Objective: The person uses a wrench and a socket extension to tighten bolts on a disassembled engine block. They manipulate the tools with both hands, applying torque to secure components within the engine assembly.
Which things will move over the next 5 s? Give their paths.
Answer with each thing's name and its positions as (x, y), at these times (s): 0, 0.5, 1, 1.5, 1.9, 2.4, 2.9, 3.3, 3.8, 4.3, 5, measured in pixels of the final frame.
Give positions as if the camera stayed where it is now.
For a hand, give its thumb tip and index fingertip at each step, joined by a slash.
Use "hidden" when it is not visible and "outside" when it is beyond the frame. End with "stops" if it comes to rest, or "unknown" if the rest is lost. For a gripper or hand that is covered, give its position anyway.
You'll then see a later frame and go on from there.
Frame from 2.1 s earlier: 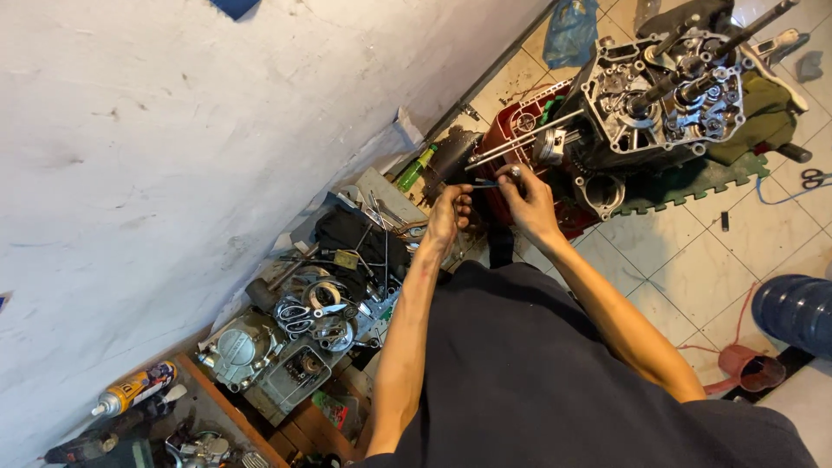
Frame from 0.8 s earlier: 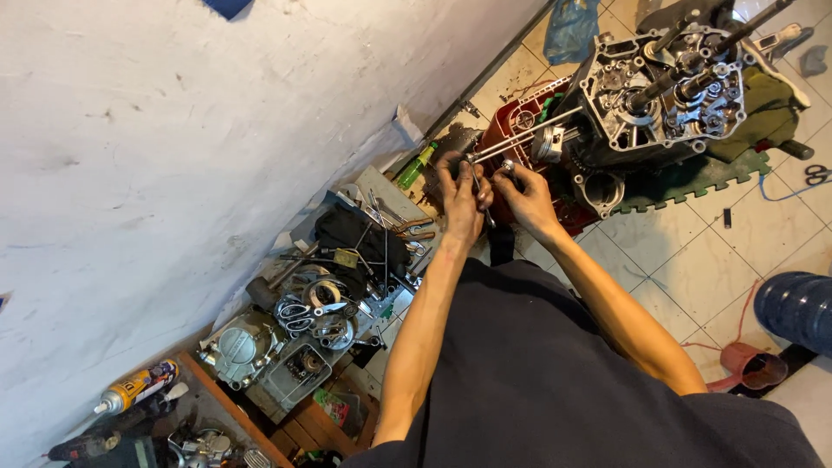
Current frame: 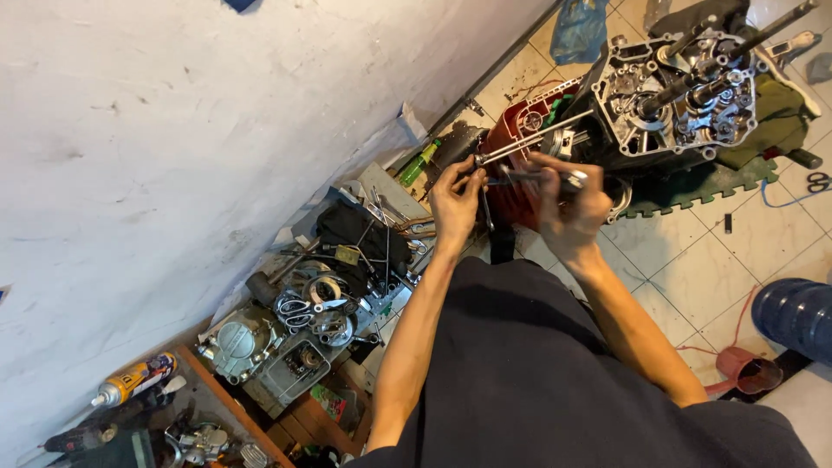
long silver combination wrench: (536, 177) (516, 186) (512, 189) (514, 164) (493, 133) (496, 114) (480, 107) (490, 111) (484, 108) (481, 101) (477, 102)
short silver combination wrench: (486, 203) (495, 203) (489, 205) (479, 193) (478, 187) (480, 190) (479, 189) (483, 187) (481, 183) (477, 183) (483, 188)
right hand: (548, 170)/(550, 164) (527, 192)/(540, 195) (523, 200)/(537, 200) (513, 161)/(526, 153) (494, 127)/(496, 111) (493, 96)/(495, 85) (479, 85)/(480, 79) (488, 90)/(497, 72) (483, 85)/(487, 82) (474, 78)/(479, 82) (470, 81)/(475, 80)

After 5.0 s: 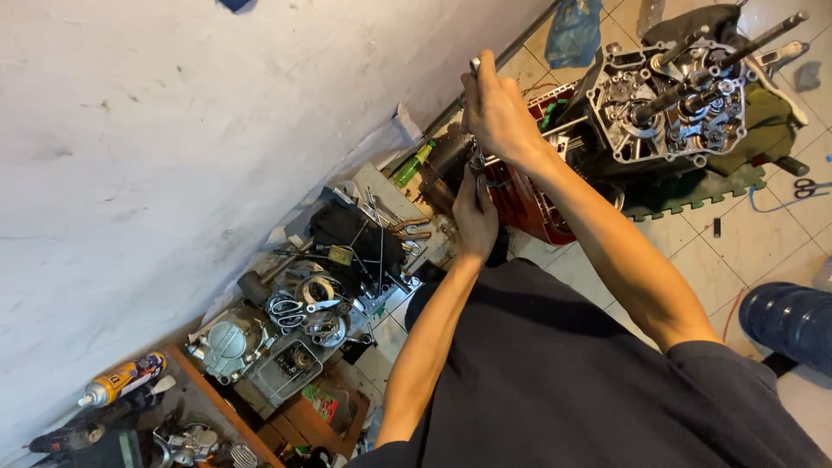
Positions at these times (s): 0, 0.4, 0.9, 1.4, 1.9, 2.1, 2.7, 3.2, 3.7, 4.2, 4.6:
long silver combination wrench: (474, 104) (471, 108) (464, 113) (460, 118) (460, 135) (459, 133) (458, 131) (517, 100) (502, 200) (494, 185) (483, 173)
short silver combination wrench: (478, 190) (478, 188) (481, 187) (486, 188) (508, 195) (508, 193) (497, 190) (444, 179) (441, 184) (439, 183) (445, 168)
left hand: (481, 184)/(469, 161) (482, 179)/(471, 159) (481, 176)/(471, 159) (476, 189)/(485, 181) (498, 171)/(497, 179) (498, 166)/(495, 167) (489, 157)/(463, 153) (461, 172)/(466, 160) (463, 174)/(469, 167) (466, 181)/(460, 167) (471, 166)/(468, 157)
right hand: (468, 82)/(473, 82) (460, 73)/(470, 72) (451, 74)/(459, 58) (450, 88)/(453, 85) (445, 118)/(451, 120) (441, 114)/(447, 114) (445, 108)/(449, 110) (528, 81)/(516, 89) (517, 224)/(521, 220) (495, 198)/(485, 184) (484, 174)/(469, 175)

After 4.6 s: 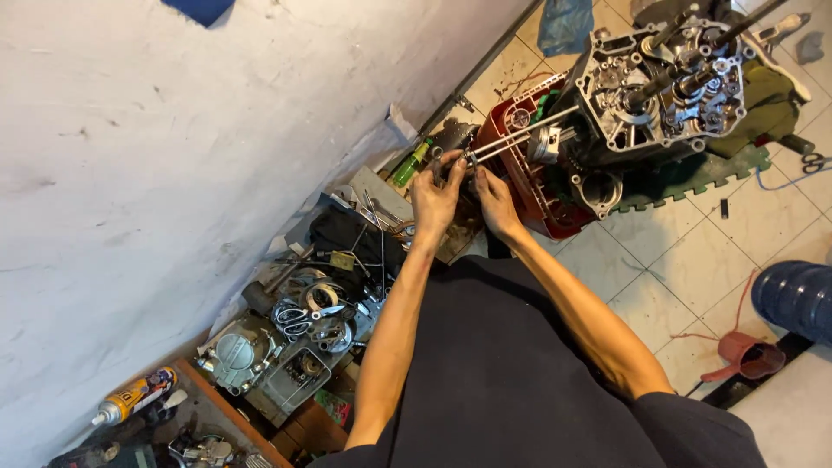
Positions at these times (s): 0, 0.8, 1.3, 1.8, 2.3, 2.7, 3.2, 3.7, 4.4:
long silver combination wrench: (477, 170) (481, 183) (488, 165) (449, 92) (463, 142) (451, 145) hidden hidden (483, 115)
short silver combination wrench: (437, 169) (452, 167) (452, 164) (452, 157) (443, 172) (458, 172) (459, 171) (458, 167) (453, 162)
right hand: (477, 172)/(463, 173) (483, 202)/(483, 184) (488, 164)/(484, 159) (433, 58)/(442, 50) (443, 119)/(447, 123) (428, 145)/(433, 139) (447, 185)/(460, 154) (429, 213)/(431, 198) (480, 114)/(483, 108)

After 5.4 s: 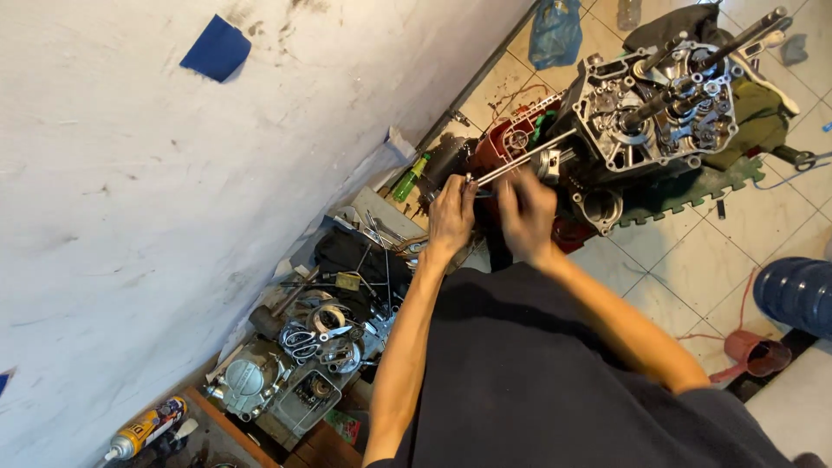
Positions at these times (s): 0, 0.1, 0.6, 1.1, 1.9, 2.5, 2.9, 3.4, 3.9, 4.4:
long silver combination wrench: hidden hidden (486, 220) (463, 126) (455, 145) (491, 217) (538, 233) (534, 233) (537, 232) (527, 234)
short silver combination wrench: (464, 190) (462, 185) (453, 183) (457, 189) (459, 188) (456, 190) (462, 190) (447, 181) (459, 187) (463, 194)
left hand: (472, 183)/(467, 190) (469, 178)/(471, 183) (460, 174)/(458, 171) (462, 189)/(455, 175) (472, 182)/(456, 168) (467, 180)/(477, 201) (472, 186)/(465, 179) (459, 173)/(463, 202) (470, 181)/(468, 191) (479, 184)/(470, 179)
right hand: (502, 187)/(497, 182) (486, 224)/(481, 217) (486, 249)/(484, 230) (456, 98)/(456, 110) (451, 134)/(459, 133) (485, 227)/(478, 231) (533, 240)/(525, 245) (527, 240)/(519, 246) (530, 239)/(521, 243) (520, 241)/(514, 244)

